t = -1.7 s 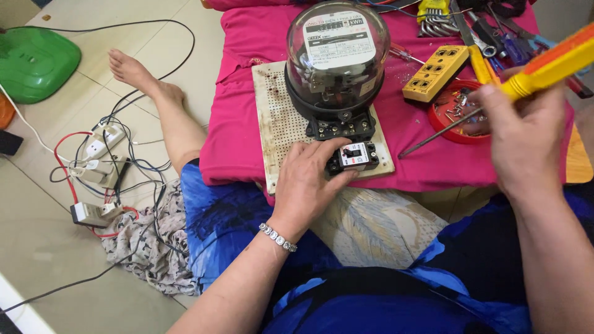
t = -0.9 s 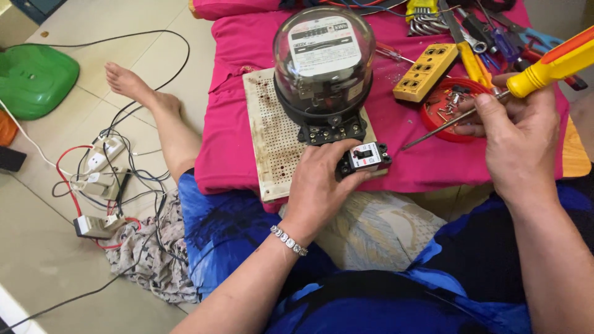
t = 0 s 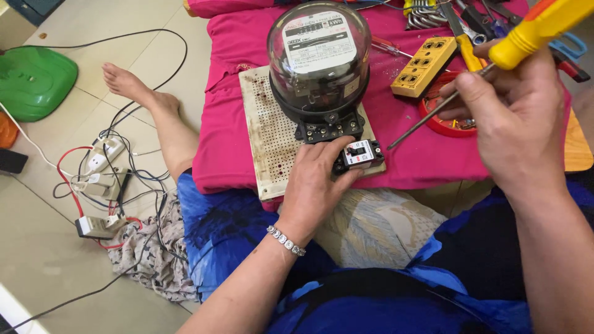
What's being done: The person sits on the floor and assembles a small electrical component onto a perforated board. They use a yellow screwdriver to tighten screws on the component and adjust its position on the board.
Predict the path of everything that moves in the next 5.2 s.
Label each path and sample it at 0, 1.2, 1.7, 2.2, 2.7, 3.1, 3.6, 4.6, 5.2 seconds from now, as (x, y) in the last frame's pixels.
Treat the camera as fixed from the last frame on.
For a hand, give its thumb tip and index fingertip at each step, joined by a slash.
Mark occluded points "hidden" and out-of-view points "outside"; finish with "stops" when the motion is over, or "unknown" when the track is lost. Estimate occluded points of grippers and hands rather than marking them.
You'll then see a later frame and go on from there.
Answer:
large yellow and red screwdriver: (499, 59) (434, 66) (410, 69) (428, 67) (424, 69) (429, 75) (418, 68) (429, 72) (428, 67)
right hand: (467, 79)/(486, 46) (429, 81)/(444, 46) (407, 92)/(433, 49) (416, 101)/(420, 74) (413, 107)/(416, 79) (408, 113)/(418, 89) (410, 116)/(398, 97) (401, 122)/(400, 108) (398, 117)/(398, 108)

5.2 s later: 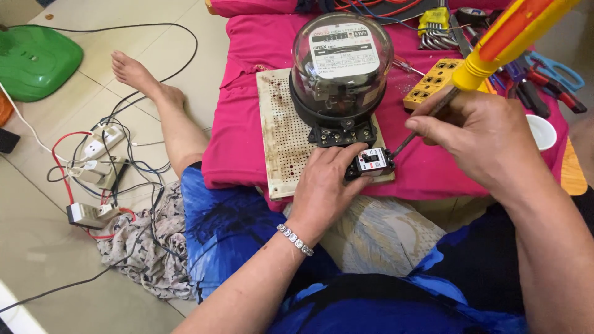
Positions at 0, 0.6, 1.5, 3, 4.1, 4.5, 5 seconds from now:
large yellow and red screwdriver: (466, 79) (486, 67) (403, 123) stops
small black circuit breaker with white label: (371, 161) (370, 162) (370, 160) (413, 145) (400, 144) (378, 139) (370, 165)
left hand: (365, 181)/(364, 145) (364, 181)/(362, 144) (366, 179)/(362, 144) (406, 167)/(436, 116) (398, 168)/(410, 107) (386, 162)/(380, 96) (368, 184)/(364, 150)
right hand: (415, 125)/(415, 117) (451, 116)/(452, 106) (407, 142)/(409, 148) (398, 161)/(382, 157) (393, 164)/(386, 158) (416, 144)/(411, 133) (465, 126)/(463, 119)

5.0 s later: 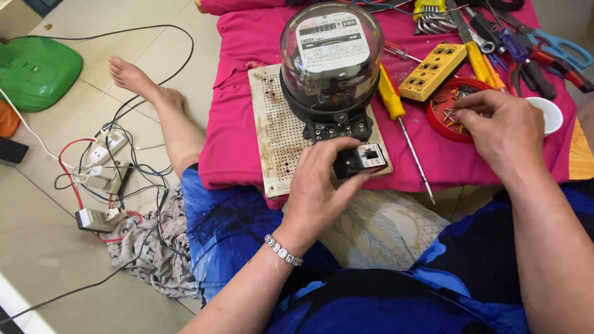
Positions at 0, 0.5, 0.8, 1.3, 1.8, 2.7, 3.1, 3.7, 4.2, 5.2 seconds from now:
yellow socket block: (432, 71) (432, 71) (432, 71) (430, 71) (451, 56) (443, 66) stops
left hand: (361, 180)/(355, 144) (350, 181)/(343, 143) (349, 181)/(345, 144) (353, 176)/(348, 142) stops
right hand: (464, 114)/(462, 107) (455, 126)/(462, 125) (466, 124)/(474, 124) (442, 69)/(463, 89) (469, 59)/(475, 79) (481, 69)/(483, 66) (468, 120)/(463, 119) (471, 114)/(446, 112) (494, 116)/(470, 113) (493, 122)/(492, 106)

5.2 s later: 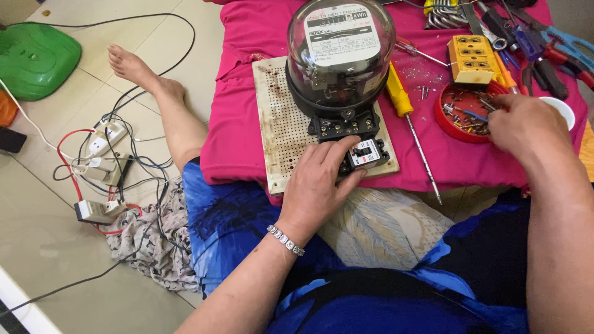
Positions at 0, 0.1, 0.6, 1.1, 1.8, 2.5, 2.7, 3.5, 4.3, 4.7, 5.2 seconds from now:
right hand: (504, 120)/(503, 104) (503, 131)/(502, 95) (508, 113)/(496, 86) (511, 133)/(506, 113) (490, 102)/(472, 95) (525, 120)/(503, 103) (523, 123)/(495, 122) (531, 122)/(512, 111) (519, 118)/(503, 112) (521, 97)/(514, 94) (500, 101)/(508, 103)

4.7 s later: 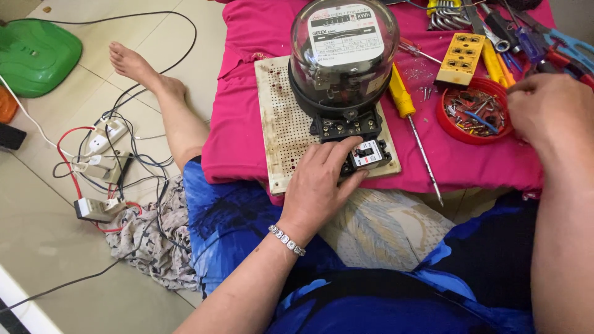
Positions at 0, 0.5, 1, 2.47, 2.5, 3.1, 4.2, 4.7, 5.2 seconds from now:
small black circuit breaker with white label: (367, 155) (367, 156) (368, 156) (370, 151) (371, 152) (380, 154) (378, 153) stops
small metal screw: hidden hidden (492, 92) (443, 106) (441, 106) (409, 140) (400, 143) hidden hidden
left hand: (360, 173)/(359, 137) (362, 174)/(359, 138) (362, 173)/(358, 138) (368, 171)/(362, 136) (369, 171)/(363, 135) stops
right hand: (526, 97)/(519, 93) (504, 101)/(512, 103) (502, 88)/(486, 79) (457, 101)/(448, 103) (454, 104)/(446, 104) (420, 141)/(415, 136) (410, 139)/(405, 142) (405, 144)/(398, 144) (416, 135)/(399, 137)

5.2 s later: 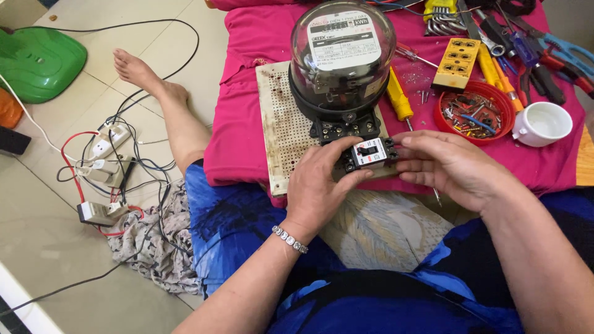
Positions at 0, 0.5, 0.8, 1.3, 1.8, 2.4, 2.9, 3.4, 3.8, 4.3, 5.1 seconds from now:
large yellow and red screwdriver: (406, 115) (406, 115) (406, 115) (406, 115) (406, 115) (406, 115) (406, 115) (406, 115) (406, 115) (461, 72) (469, 53)
right hand: (410, 140)/(394, 141) (407, 146)/(395, 144) (416, 142)/(405, 140) (418, 143)/(406, 141) (415, 147)/(404, 143) (413, 148)/(402, 146) (408, 153)/(398, 150) (408, 154)/(397, 151) (417, 141)/(430, 139) (461, 95)/(454, 96) (441, 89)/(438, 84)

